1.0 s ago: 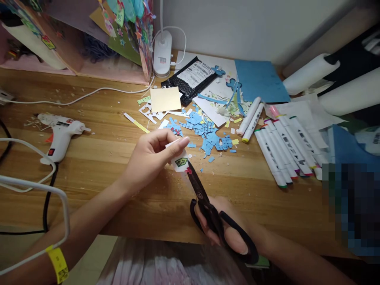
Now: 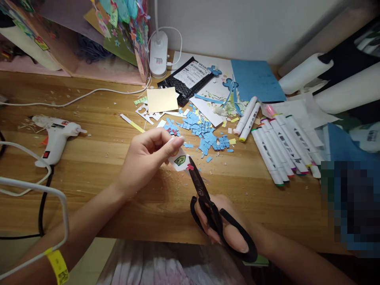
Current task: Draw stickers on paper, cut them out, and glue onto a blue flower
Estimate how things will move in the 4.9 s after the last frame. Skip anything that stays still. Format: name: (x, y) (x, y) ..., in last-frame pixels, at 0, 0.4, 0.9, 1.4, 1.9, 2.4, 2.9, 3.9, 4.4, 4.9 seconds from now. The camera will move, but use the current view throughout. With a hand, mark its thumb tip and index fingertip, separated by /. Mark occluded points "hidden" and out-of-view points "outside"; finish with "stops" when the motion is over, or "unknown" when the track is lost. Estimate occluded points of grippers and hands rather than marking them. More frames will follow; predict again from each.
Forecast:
black scissors: (208, 210) (205, 212) (205, 213) (205, 214) (203, 217) (201, 212) (209, 198) (210, 200) (210, 202) (211, 205)
white paper strip with drawings: (178, 154) (174, 157) (175, 158) (175, 160) (175, 167) (177, 165) (195, 148) (190, 143) (189, 144) (188, 146)
small red paper sticker: (191, 167) (183, 173) (183, 175) (178, 177) (172, 183) (171, 174) (177, 167) (189, 152) (186, 154) (182, 158)
green paper sticker: (180, 160) (176, 163) (177, 165) (175, 167) (174, 172) (178, 166) (197, 148) (200, 159) hidden hidden
yellow and pink paper sticker: hidden hidden hidden hidden hidden (187, 159) (209, 143) (208, 169) hidden hidden
left hand: (184, 140)/(174, 155) (187, 146)/(177, 156) (188, 148)/(176, 158) (189, 150)/(174, 159) (194, 157)/(175, 166) (184, 141)/(184, 147) (195, 156)/(189, 163) (187, 154)/(184, 160) (185, 151)/(180, 158) (183, 154)/(179, 162)

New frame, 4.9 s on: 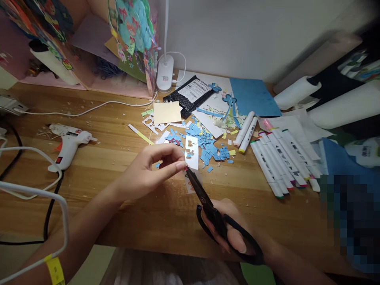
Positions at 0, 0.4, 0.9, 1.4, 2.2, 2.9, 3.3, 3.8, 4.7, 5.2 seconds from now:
black scissors: (213, 214) (211, 213) (212, 211) (213, 211) (212, 212) (212, 212) (213, 213) (213, 210) (212, 212) (226, 186)
white paper strip with drawings: (192, 157) (192, 154) (194, 158) (199, 169) (197, 168) (198, 166) (198, 168) (200, 164) (200, 169) (188, 173)
small red paper sticker: (186, 167) (190, 164) (195, 167) (198, 172) (199, 175) (197, 173) (197, 174) (198, 171) (196, 171) (171, 144)
yellow and pink paper sticker: hidden hidden (214, 180) (219, 169) (207, 156) (210, 158) (213, 163) (215, 160) (218, 167) (205, 168)
left hand: (187, 164)/(183, 171) (190, 161)/(185, 167) (195, 165)/(191, 170) (198, 173)/(192, 180) (202, 176)/(192, 185) (200, 175)/(189, 184) (197, 174)/(187, 181) (198, 171)/(191, 176) (197, 169)/(190, 174) (175, 146)/(169, 151)
right hand: (238, 244)/(215, 231) (238, 241)/(208, 228) (251, 239)/(209, 230) (253, 241)/(206, 229) (248, 236)/(206, 228) (245, 243)/(210, 229) (237, 245)/(211, 229) (238, 240)/(210, 225) (234, 239)/(207, 227) (244, 188)/(217, 200)

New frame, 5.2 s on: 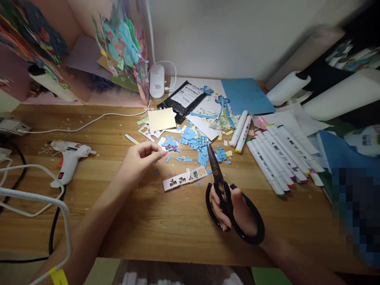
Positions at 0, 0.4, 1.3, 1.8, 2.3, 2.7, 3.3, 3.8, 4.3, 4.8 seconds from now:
black scissors: (223, 188) (223, 185) (214, 198) (208, 204) (208, 206) (207, 208) (211, 210) (210, 210) (210, 210) (210, 216)
white paper strip with drawings: (185, 178) (185, 178) (182, 170) (183, 155) (185, 169) (183, 171) (181, 170) (185, 161) (194, 172) (190, 174)
green paper sticker: (195, 174) (195, 174) (187, 162) (184, 157) (190, 170) (187, 171) (186, 169) (188, 164) (196, 174) (191, 177)
yellow and pink paper sticker: (201, 172) (201, 172) (189, 157) (182, 147) (181, 165) (178, 167) (177, 165) (185, 154) (195, 162) (195, 166)
left hand: (169, 153)/(164, 158) (164, 155)/(159, 160) (188, 164)/(186, 167) (185, 163)/(183, 164) (198, 175)/(191, 179) (196, 177)/(188, 181) (193, 176)/(187, 181) (186, 166)/(181, 176) (193, 175)/(187, 186) (188, 173)/(183, 184)
right hand: (239, 190)/(216, 203) (235, 183)/(218, 202) unknown

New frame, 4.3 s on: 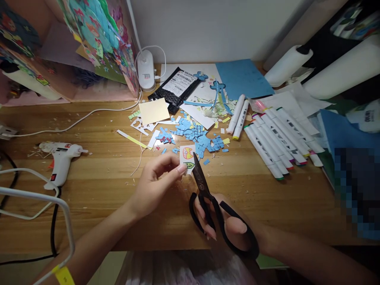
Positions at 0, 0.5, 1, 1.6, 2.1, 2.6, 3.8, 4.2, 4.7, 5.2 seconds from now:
black scissors: (207, 199) (207, 206) (207, 209) (207, 210) (208, 210) (208, 204) (208, 208) stops
white paper strip with drawings: (187, 164) (183, 165) (184, 163) (183, 163) (183, 168) (177, 154) (184, 154) (181, 153) (188, 154) (184, 162)
green paper sticker: (189, 165) (184, 169) (181, 168) (180, 168) (182, 171) (182, 162) (182, 168) (181, 165) (180, 160) (180, 165)
yellow and pink paper sticker: (188, 154) (188, 157) (189, 160) (190, 160) (193, 166) hidden hidden hidden hidden hidden
left hand: (186, 167)/(182, 178) (181, 165)/(176, 177) (177, 161)/(174, 175) (176, 162)/(173, 174) (178, 163)/(173, 175) (172, 156)/(176, 171) (181, 169)/(173, 185) (179, 166)/(181, 178) (180, 166)/(181, 173) (184, 169)/(181, 181)
right hand: (241, 227)/(202, 220) (237, 232)/(205, 224) (235, 236)/(208, 224) (221, 228)/(206, 225) (229, 238)/(208, 224) (231, 224)/(207, 218) (239, 234)/(207, 225) (237, 236)/(207, 224) (231, 232)/(206, 223) (223, 227)/(204, 225)

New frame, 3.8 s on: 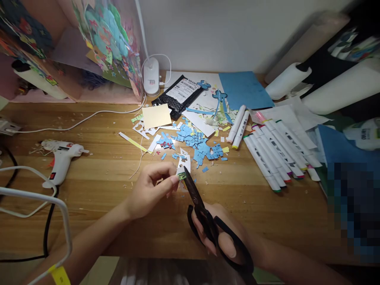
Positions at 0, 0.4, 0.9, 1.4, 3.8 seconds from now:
black scissors: (204, 217) (205, 217) (204, 216) (203, 217) (211, 201)
white paper strip with drawings: (184, 162) (181, 160) (188, 162) (184, 169) (195, 173)
green paper sticker: (182, 176) (181, 173) (180, 167) (181, 172) hidden
left hand: (181, 176)/(172, 192) (178, 173)/(180, 185) (180, 173)/(180, 180) (183, 176)/(179, 188) (181, 165)/(181, 163)
right hand: (234, 246)/(203, 234) (232, 248)/(203, 233) (227, 243)/(202, 232) (219, 238)/(200, 234) (231, 212)/(207, 220)

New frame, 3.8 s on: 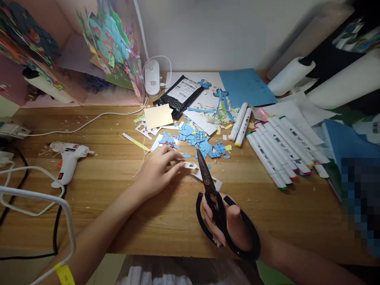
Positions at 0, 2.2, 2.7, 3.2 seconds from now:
black scissors: (214, 198) (206, 206) stops
white paper strip with drawings: (197, 171) (187, 157) (196, 167) (196, 170)
yellow and pink paper sticker: hidden (183, 162) (184, 170) (182, 171)
left hand: (183, 163)/(183, 161) (188, 167)/(184, 180) (190, 173)/(183, 183) (186, 172)/(181, 183)
right hand: (234, 208)/(210, 217) (230, 219)/(201, 224) unknown

